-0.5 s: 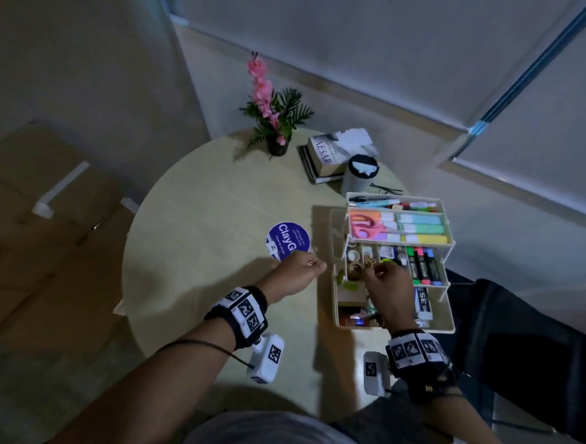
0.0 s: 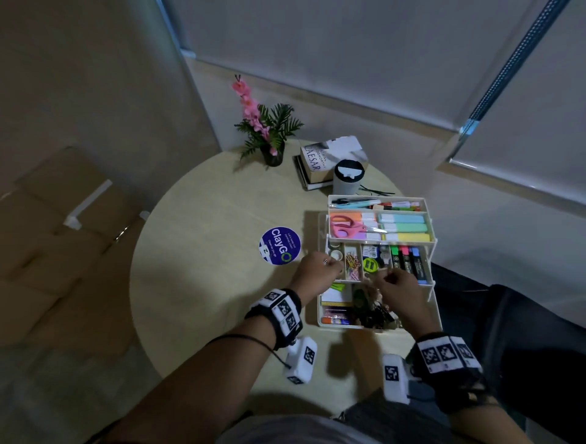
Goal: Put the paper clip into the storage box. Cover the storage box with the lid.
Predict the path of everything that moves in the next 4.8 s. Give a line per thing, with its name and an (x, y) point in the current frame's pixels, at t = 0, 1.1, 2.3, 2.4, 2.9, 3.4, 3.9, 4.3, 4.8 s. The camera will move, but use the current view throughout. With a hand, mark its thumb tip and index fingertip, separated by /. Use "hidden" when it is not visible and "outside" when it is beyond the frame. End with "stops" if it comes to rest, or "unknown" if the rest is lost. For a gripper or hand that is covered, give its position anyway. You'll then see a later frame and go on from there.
tiered plastic storage box with clear hinged lid: (377, 264) (377, 264) (377, 264) (375, 263) (375, 267) (378, 270) (382, 290) (385, 295) (384, 296)
small paper clip: (328, 262) (353, 257) hidden hidden hidden hidden hidden hidden hidden
left hand: (342, 263)/(333, 280) (350, 264)/(353, 254) (319, 220)/(322, 226) (315, 225)/(319, 227) (316, 218)/(317, 219) (324, 211)/(326, 201) (339, 287)/(340, 245) (336, 319)/(338, 274) (337, 333)/(338, 289)
right hand: (377, 277)/(376, 286) (364, 275)/(358, 273) (425, 235)/(432, 228) (428, 236)/(431, 229) (433, 238)/(434, 236) (442, 273)/(441, 273) (436, 309)/(437, 307) (452, 301)/(444, 317) (460, 297)/(442, 302)

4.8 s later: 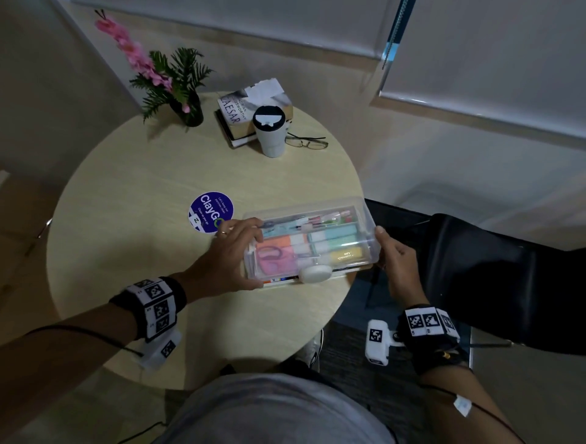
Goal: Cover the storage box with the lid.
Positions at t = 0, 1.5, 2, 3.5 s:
tiered plastic storage box with clear hinged lid: (309, 244) (209, 168) stops
left hand: (265, 288)/(260, 245) (175, 166)/(173, 160) (176, 167)/(171, 167) (195, 187)/(210, 203)
right hand: (379, 230)/(366, 238) (252, 162)/(252, 160) (247, 160)/(247, 156) (242, 160)/(259, 167)

